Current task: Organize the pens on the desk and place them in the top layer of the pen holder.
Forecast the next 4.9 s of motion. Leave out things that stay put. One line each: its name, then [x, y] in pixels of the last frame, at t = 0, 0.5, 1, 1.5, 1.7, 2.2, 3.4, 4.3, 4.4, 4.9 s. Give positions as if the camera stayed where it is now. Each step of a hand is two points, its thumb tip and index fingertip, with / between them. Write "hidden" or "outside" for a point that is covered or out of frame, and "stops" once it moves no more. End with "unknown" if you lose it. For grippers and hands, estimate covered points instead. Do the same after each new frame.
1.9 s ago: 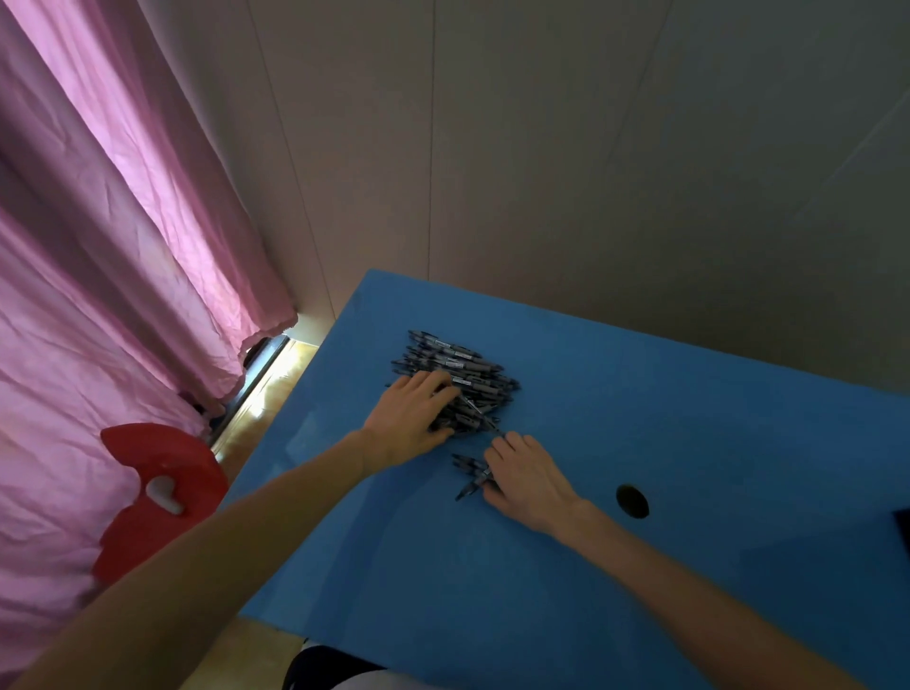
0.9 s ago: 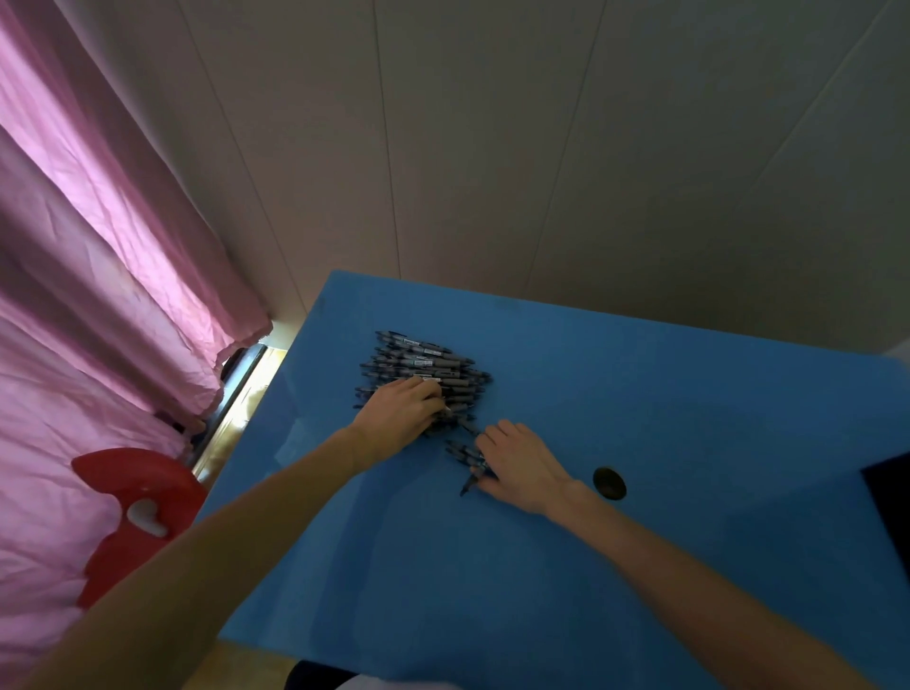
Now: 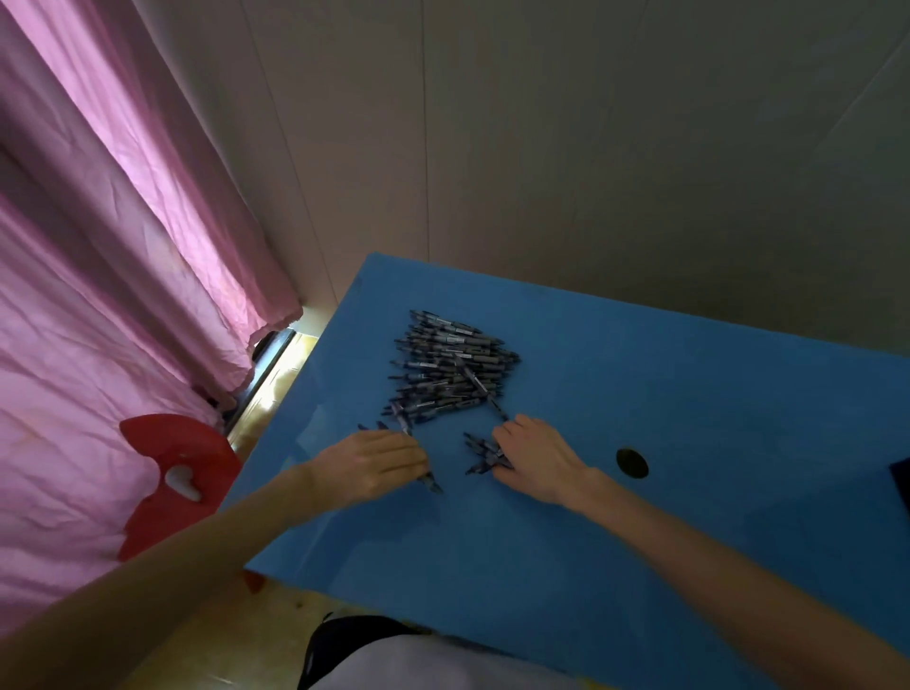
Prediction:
bunch of black pens: [489, 454] [474, 451] [471, 449] [470, 449] [470, 450] [465, 449] [539, 488] outside outside outside
bunch of black pens: [405, 444] [382, 479] [387, 478] [389, 479] [391, 480] [395, 483] [383, 484] outside outside outside
left hand: [414, 461]/[424, 456] [402, 518]/[413, 503] [369, 496]/[378, 448] [392, 463]/[347, 426] [396, 452]/[355, 413] [410, 470]/[364, 431] [391, 463]/[399, 474] outside outside outside
right hand: [491, 459]/[506, 451] [464, 459]/[488, 455] [459, 462]/[483, 449] [462, 459]/[480, 448] [462, 461]/[481, 448] [455, 456]/[482, 439] [528, 455]/[520, 473] outside outside outside

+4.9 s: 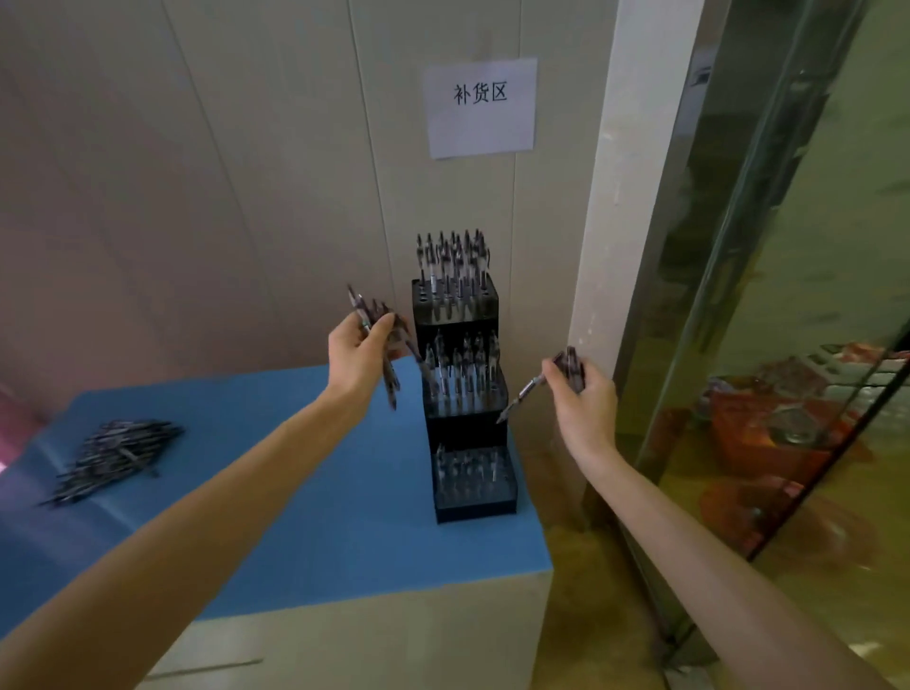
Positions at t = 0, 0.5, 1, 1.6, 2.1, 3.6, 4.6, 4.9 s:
bunch of black pens: [564, 371] [511, 329] [504, 352] [496, 297] [491, 288] [460, 317] [454, 334] [475, 280]
bunch of black pens: [380, 333] [438, 287] [436, 309] [440, 328] [426, 324] [401, 319] [414, 349] [417, 347]
left hand: [386, 319]/[393, 323] [448, 284]/[443, 288] [445, 314]/[441, 321] [443, 331]/[443, 335] [436, 326]/[447, 319] [423, 320]/[420, 319] [422, 350]/[424, 357] [424, 348]/[428, 347]
right hand: [548, 366]/[545, 374] [492, 331]/[499, 328] [488, 353]/[494, 355] [481, 293]/[480, 301] [478, 285]/[476, 296] [442, 324]/[446, 325] [439, 339]/[460, 348] [465, 285]/[475, 318]

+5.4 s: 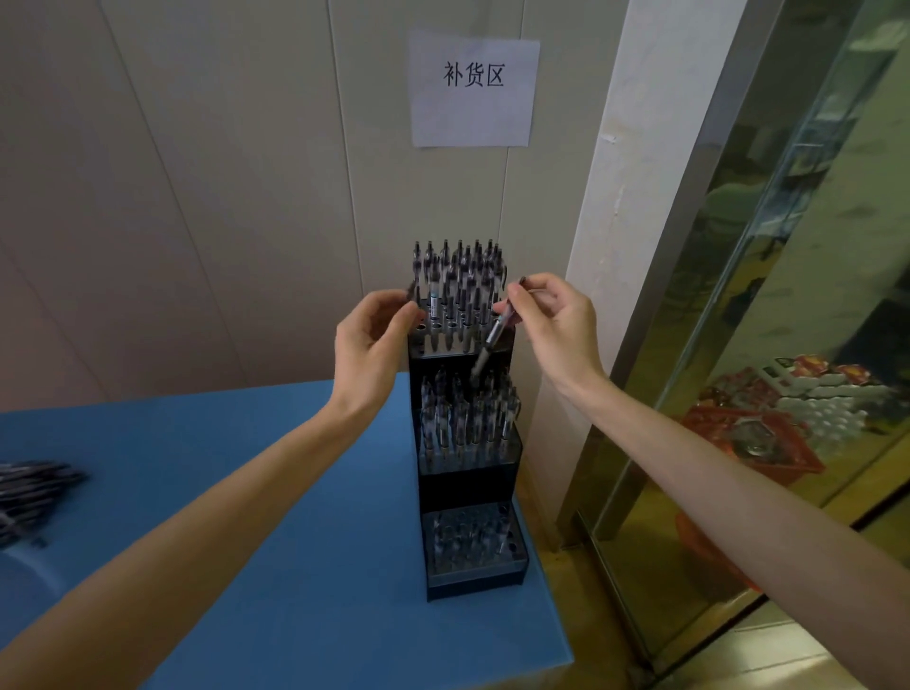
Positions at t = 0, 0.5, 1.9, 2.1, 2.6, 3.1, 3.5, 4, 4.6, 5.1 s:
bunch of black pens: [411, 299] [446, 303] hidden hidden hidden hidden hidden hidden hidden hidden
left hand: [410, 308]/[414, 303] [452, 313]/[447, 302] [465, 361]/[462, 344] [464, 356]/[460, 345] [454, 352]/[452, 346] [468, 344]/[465, 333] [469, 354]/[458, 357] [482, 346]/[461, 368] [461, 420]/[439, 362] [401, 474]/[367, 409]
right hand: [514, 290]/[510, 291] [493, 357]/[494, 340] [495, 381]/[486, 372] [491, 381]/[482, 374] [496, 383]/[487, 375] [495, 382]/[484, 372] [501, 380]/[490, 371] [499, 374]/[489, 355] [483, 402]/[476, 360] [471, 435]/[476, 375]

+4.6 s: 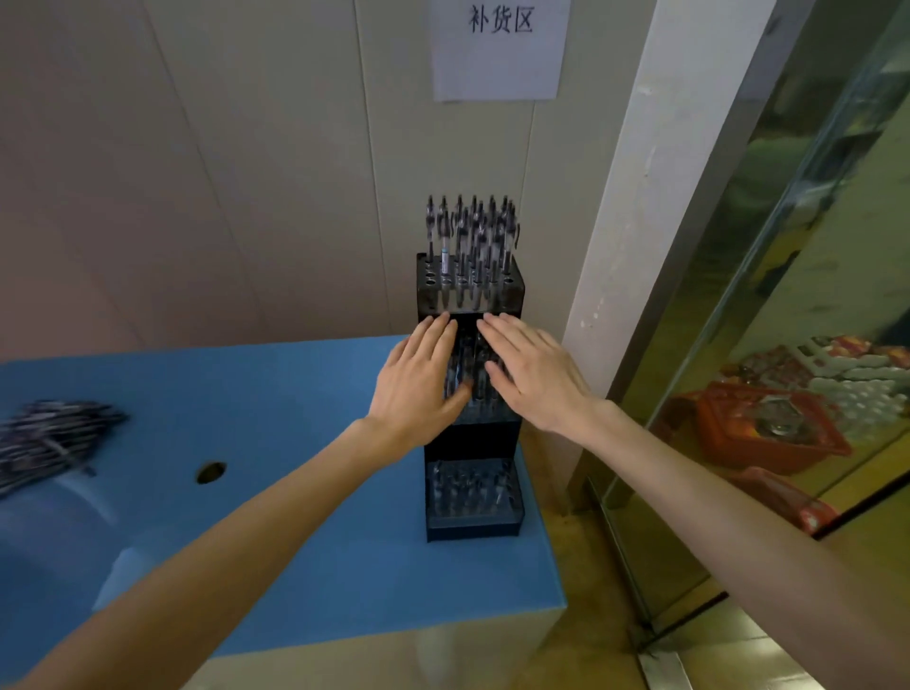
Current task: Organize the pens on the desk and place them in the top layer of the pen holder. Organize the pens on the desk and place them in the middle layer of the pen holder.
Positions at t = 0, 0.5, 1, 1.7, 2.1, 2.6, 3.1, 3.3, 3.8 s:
left hand: [468, 376]/[448, 319] [406, 422]/[376, 360] [72, 604]/[44, 537] outside outside outside outside outside outside
right hand: [490, 360]/[485, 319] [473, 388]/[482, 332] [230, 543]/[232, 469] [22, 536]/[56, 474] [23, 472]/[56, 440] [39, 473]/[44, 452] [29, 471]/[53, 465] [30, 470]/[50, 469] [46, 456]/[59, 463]

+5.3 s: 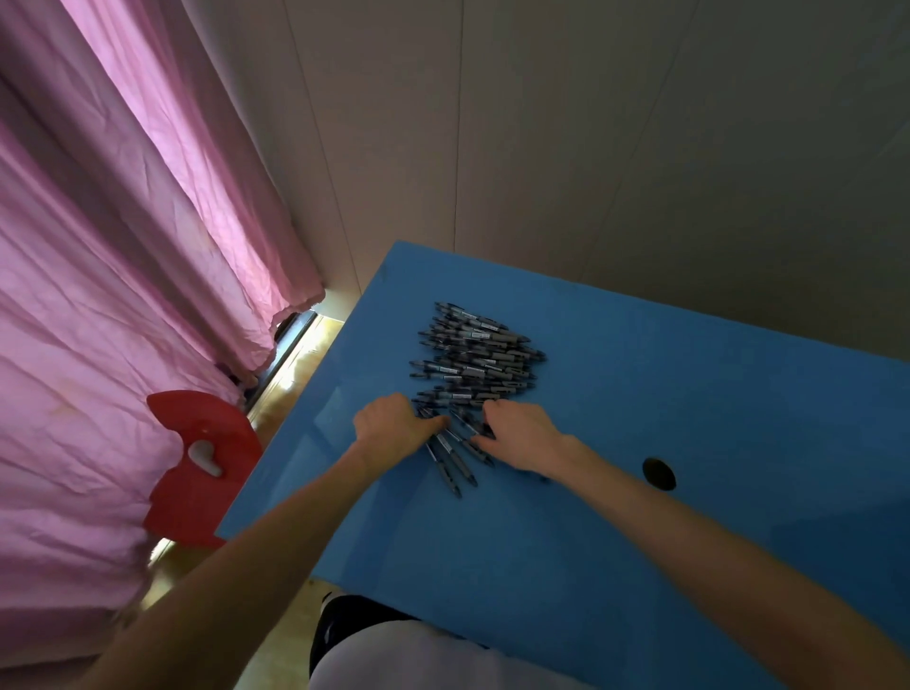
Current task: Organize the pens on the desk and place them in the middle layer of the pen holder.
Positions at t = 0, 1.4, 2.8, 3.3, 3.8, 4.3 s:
bunch of black pens: [444, 450] [425, 473] outside hidden outside outside
bunch of black pens: [486, 432] [528, 472] outside hidden outside outside
left hand: [450, 416]/[408, 434] [412, 432]/[416, 444] outside outside outside outside
right hand: [472, 434]/[493, 426] [524, 448]/[517, 472] outside unknown

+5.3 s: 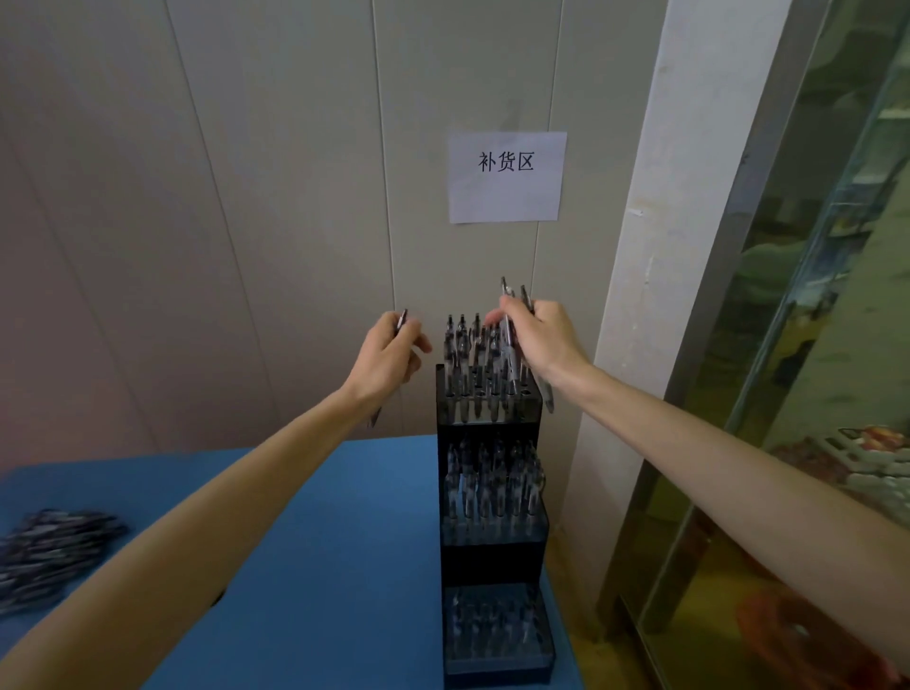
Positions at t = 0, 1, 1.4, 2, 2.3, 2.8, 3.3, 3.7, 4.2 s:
bunch of black pens: [397, 339] [415, 304] [434, 304] [430, 327] [413, 303] [441, 277] [449, 301] [440, 305] [440, 305]
bunch of black pens: [516, 336] [495, 322] [527, 293] [537, 308] [543, 309] [525, 319] hidden hidden hidden
left hand: [414, 322]/[419, 336] [422, 286]/[432, 296] [440, 298]/[449, 306] [441, 318]/[454, 323] [416, 264]/[432, 271] [451, 268]/[464, 256] [459, 287]/[476, 274] [447, 291]/[469, 296] [446, 293]/[464, 303]
right hand: [502, 295]/[485, 324] [471, 342]/[487, 334] [507, 281]/[512, 311] [522, 294]/[525, 295] [524, 296]/[522, 300] [514, 313]/[525, 303] [513, 308]/[519, 304] stops

